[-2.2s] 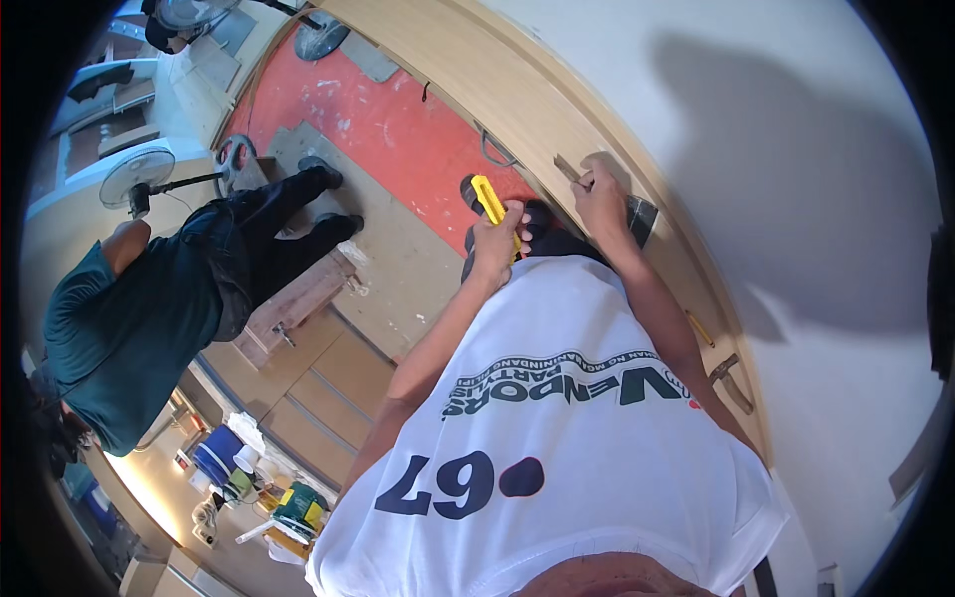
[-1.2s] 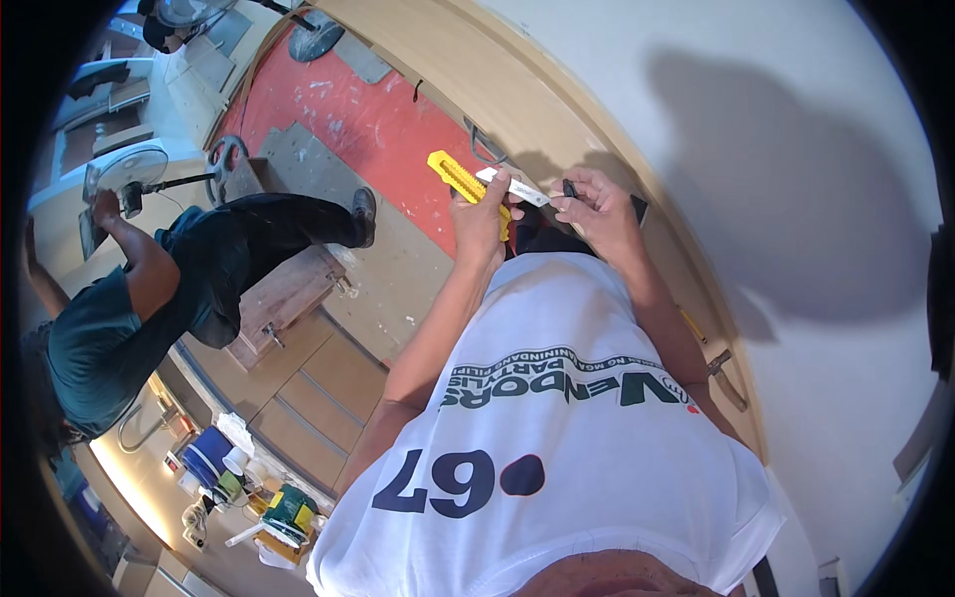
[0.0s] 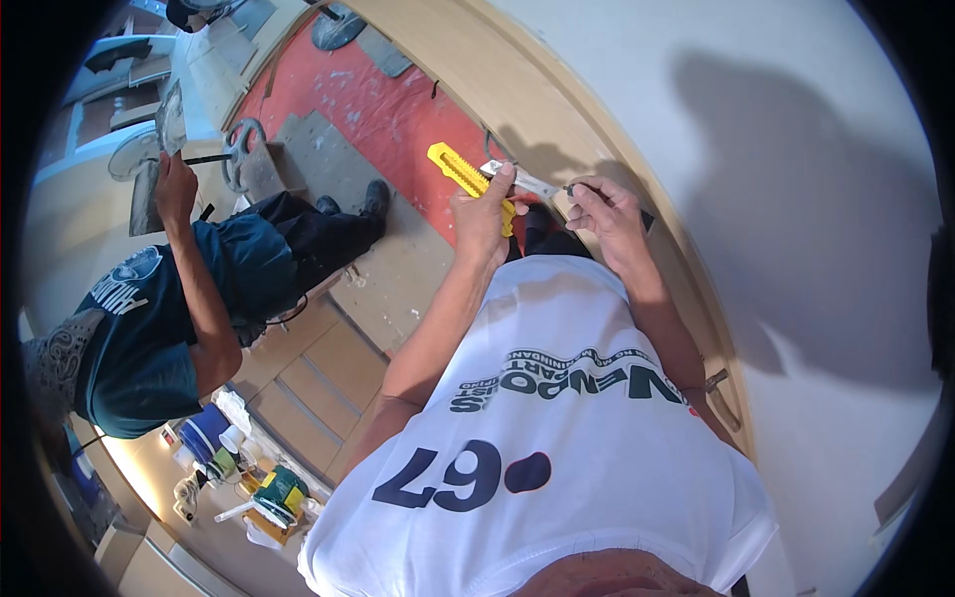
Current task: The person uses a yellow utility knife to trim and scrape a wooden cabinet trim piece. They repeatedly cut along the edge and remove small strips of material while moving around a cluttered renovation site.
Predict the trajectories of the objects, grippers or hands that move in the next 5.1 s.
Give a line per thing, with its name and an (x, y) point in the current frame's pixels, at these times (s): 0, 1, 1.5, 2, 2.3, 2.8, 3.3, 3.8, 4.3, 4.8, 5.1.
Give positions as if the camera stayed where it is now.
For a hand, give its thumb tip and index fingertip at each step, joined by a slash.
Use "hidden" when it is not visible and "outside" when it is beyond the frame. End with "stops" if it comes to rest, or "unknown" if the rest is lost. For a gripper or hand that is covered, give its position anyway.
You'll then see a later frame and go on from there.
yellow utility knife: (467, 178) (465, 182) (467, 181) (465, 184) (463, 186) (427, 185) (386, 197) (349, 193) (297, 193) (312, 200) (313, 201)
snap-off blade with black slider: (525, 181) (523, 182) (520, 185) (513, 189) (515, 199) (473, 194) (421, 195) (400, 202) (336, 225) (346, 229) (349, 229)
left hand: (509, 166)/(514, 174) (505, 169)/(508, 181) (504, 172)/(505, 177) (499, 174)/(501, 179) (499, 185)/(500, 188) (453, 181)/(460, 185) (387, 182)/(412, 183) (324, 188)/(353, 171) (273, 189)/(293, 168) (287, 198)/(307, 175) (288, 199)/(309, 178)
right hand: (577, 189)/(571, 185) (559, 190)/(556, 184) (555, 196)/(552, 189) (545, 197)/(539, 187) (540, 207)/(533, 199) (490, 201)/(483, 191) (441, 203)/(437, 193) (424, 216)/(421, 204) (359, 241)/(357, 226) (370, 243)/(367, 232) (375, 245)/(372, 233)

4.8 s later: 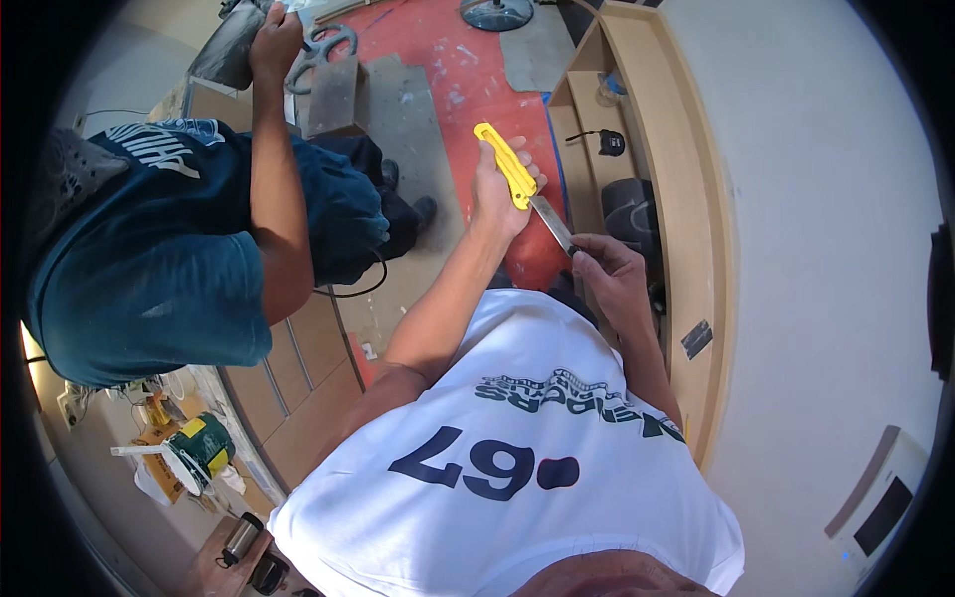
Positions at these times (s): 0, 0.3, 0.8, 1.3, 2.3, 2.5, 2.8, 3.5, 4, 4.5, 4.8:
yellow utility knife: (506, 166) (504, 167) (511, 177) (521, 180) (556, 173) (550, 173) (549, 169) (565, 148) (583, 167) (575, 258) (601, 299)
left hand: (478, 142)/(521, 142) (477, 144)/(518, 145) (487, 154)/(525, 154) (498, 155)/(536, 159) (538, 159)/(569, 177) (534, 163)/(566, 179) (537, 162)/(565, 178) (561, 154)/(574, 162) (568, 136)/(603, 157) (590, 246)/(592, 255) (614, 287)/(614, 298)
right hand: (578, 256)/(574, 242) (578, 260)/(573, 246) (577, 262)/(573, 249) (581, 260)/(575, 248) (581, 215)/(580, 215) (579, 213)/(575, 214) (572, 207)/(562, 212) (595, 189)/(577, 194) (614, 225)/(596, 222) (630, 360)/(625, 358) (623, 416)/(620, 414)

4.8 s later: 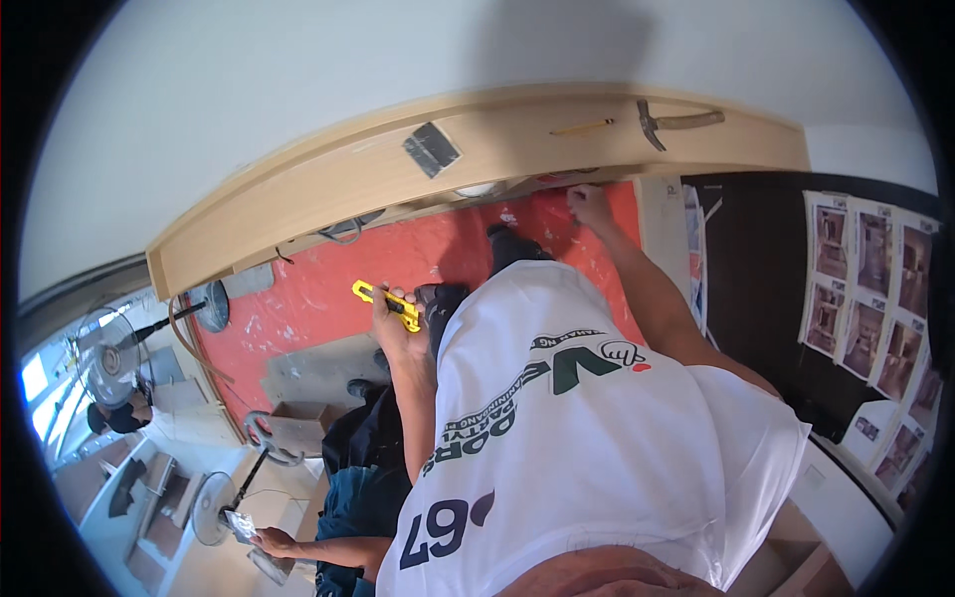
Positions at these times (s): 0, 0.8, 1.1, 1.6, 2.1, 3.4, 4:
yellow utility knife: (386, 303) (534, 237) (531, 257) (534, 256) (393, 311) (348, 357) (387, 349)
small black knife end cap: hidden hidden hidden (599, 219) (447, 300) (403, 354) hidden
left hand: (373, 290)/(386, 286) (543, 239)/(535, 251) (538, 258)/(534, 270) (543, 249)/(540, 264) (376, 295)/(399, 289) (321, 364)/(341, 338) (363, 352)/(382, 324)
right hand: (569, 193)/(568, 195) (584, 178)/(586, 178) (601, 145)/(603, 144) (601, 220)/(596, 215) (452, 301)/(446, 284) (398, 345)/(394, 341) (404, 349)/(401, 350)

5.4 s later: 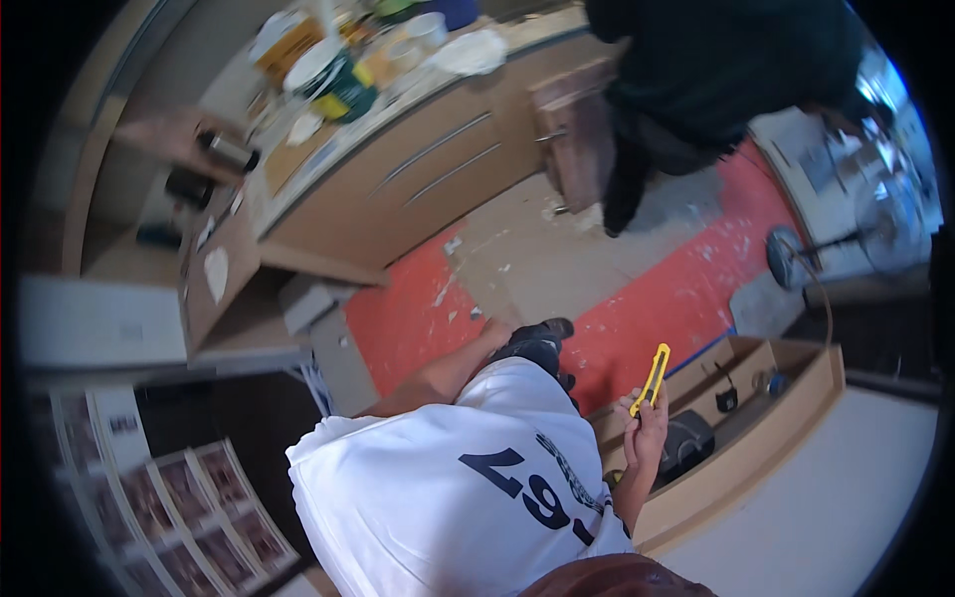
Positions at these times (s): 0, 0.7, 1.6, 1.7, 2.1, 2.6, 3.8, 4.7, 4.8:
yellow utility knife: (651, 381) (629, 333) (660, 292) (689, 296) (747, 295) (776, 206) (833, 116) (833, 62) (833, 56)
left hand: (509, 328)/(510, 335) (484, 336)/(487, 341) (523, 291)/(524, 299) (549, 282)/(549, 289) (670, 245)/(666, 251) (750, 174)/(746, 177) (813, 103)/(812, 108) (825, 64)/(825, 71) (829, 60)/(830, 67)
right hand: (645, 401)/(658, 380) (642, 340)/(636, 327) (651, 307)/(654, 295) (674, 310)/(677, 297) (745, 300)/(739, 292) (778, 213)/(774, 208) (837, 118)/(832, 118) (837, 65)/(833, 66) (838, 60)/(834, 61)

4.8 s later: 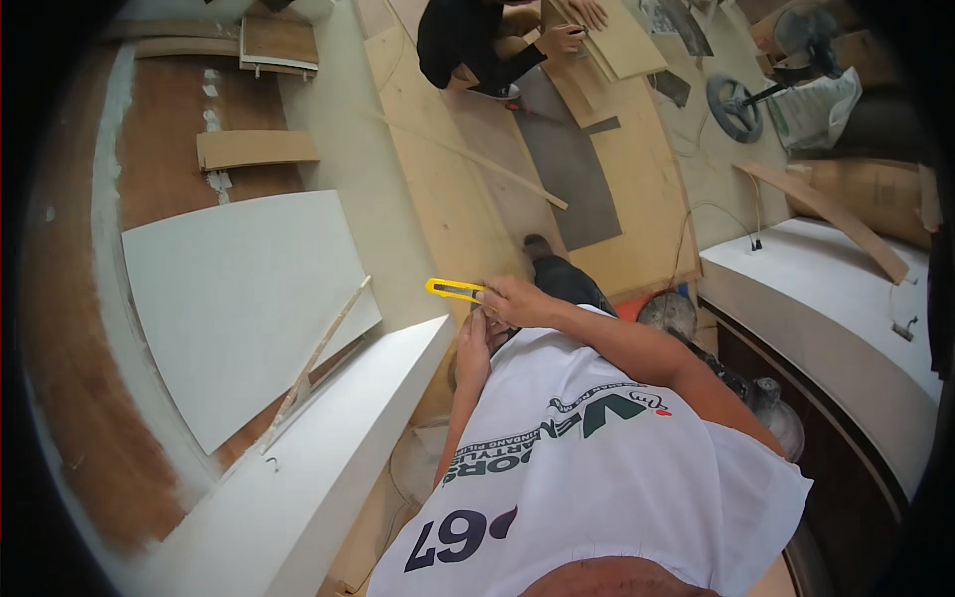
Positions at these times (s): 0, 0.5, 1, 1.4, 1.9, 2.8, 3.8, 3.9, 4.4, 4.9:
yellow utility knife: (463, 293) (372, 170) (310, 69) outside outside outside outside outside outside outside
left hand: (476, 309)/(493, 308) (373, 197)/(391, 197) (301, 101)/(316, 104) (301, 44)/(311, 50) outside outside outside outside outside outside
right hand: (481, 294)/(479, 296) (384, 168)/(390, 179) (317, 65)/(318, 73) outside/(317, 2) outside outside outside outside outside outside

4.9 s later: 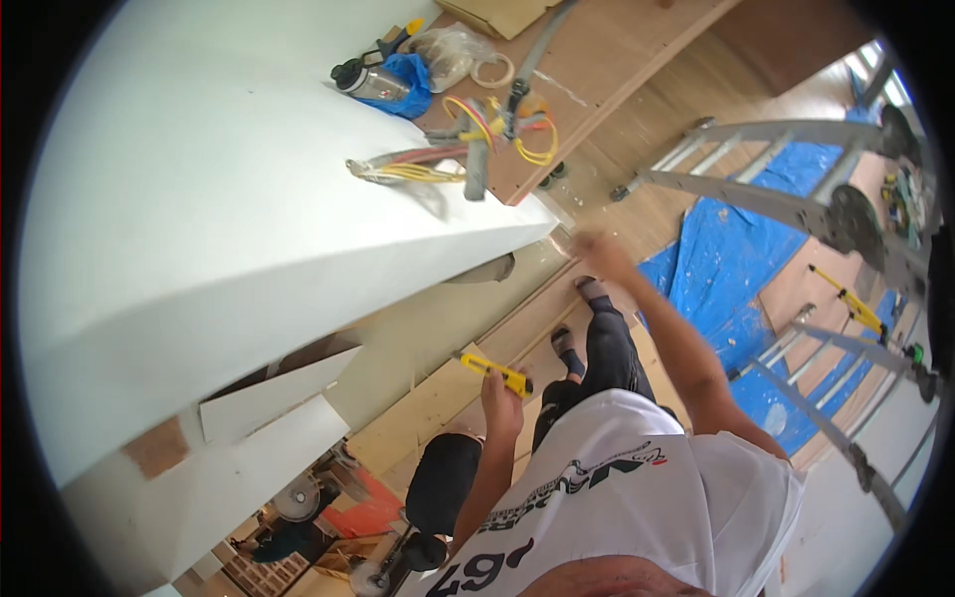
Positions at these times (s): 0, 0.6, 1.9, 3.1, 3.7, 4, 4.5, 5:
yellow utility knife: (495, 373) (513, 413) (402, 497) (355, 489) (332, 524) (330, 529) (321, 535) (323, 539)
roll of masking tape: (492, 70) (485, 73) (383, 499) (335, 492) (318, 524) (313, 523) (305, 531) (315, 541)
left hand: (492, 369)/(505, 366) (514, 411)/(521, 413) (407, 492)/(411, 485) (349, 482)/(355, 480) (324, 519)/(327, 515) (323, 525)/(328, 522) (318, 534)/(320, 530) (323, 540)/(323, 536)
right hand: (573, 246)/(576, 244) (510, 73)/(495, 70) (389, 489)/(378, 483) (338, 481)/(339, 479) (322, 518)/(324, 516) (315, 519)/(319, 516) (308, 526)/(311, 526) (315, 535)/(318, 533)

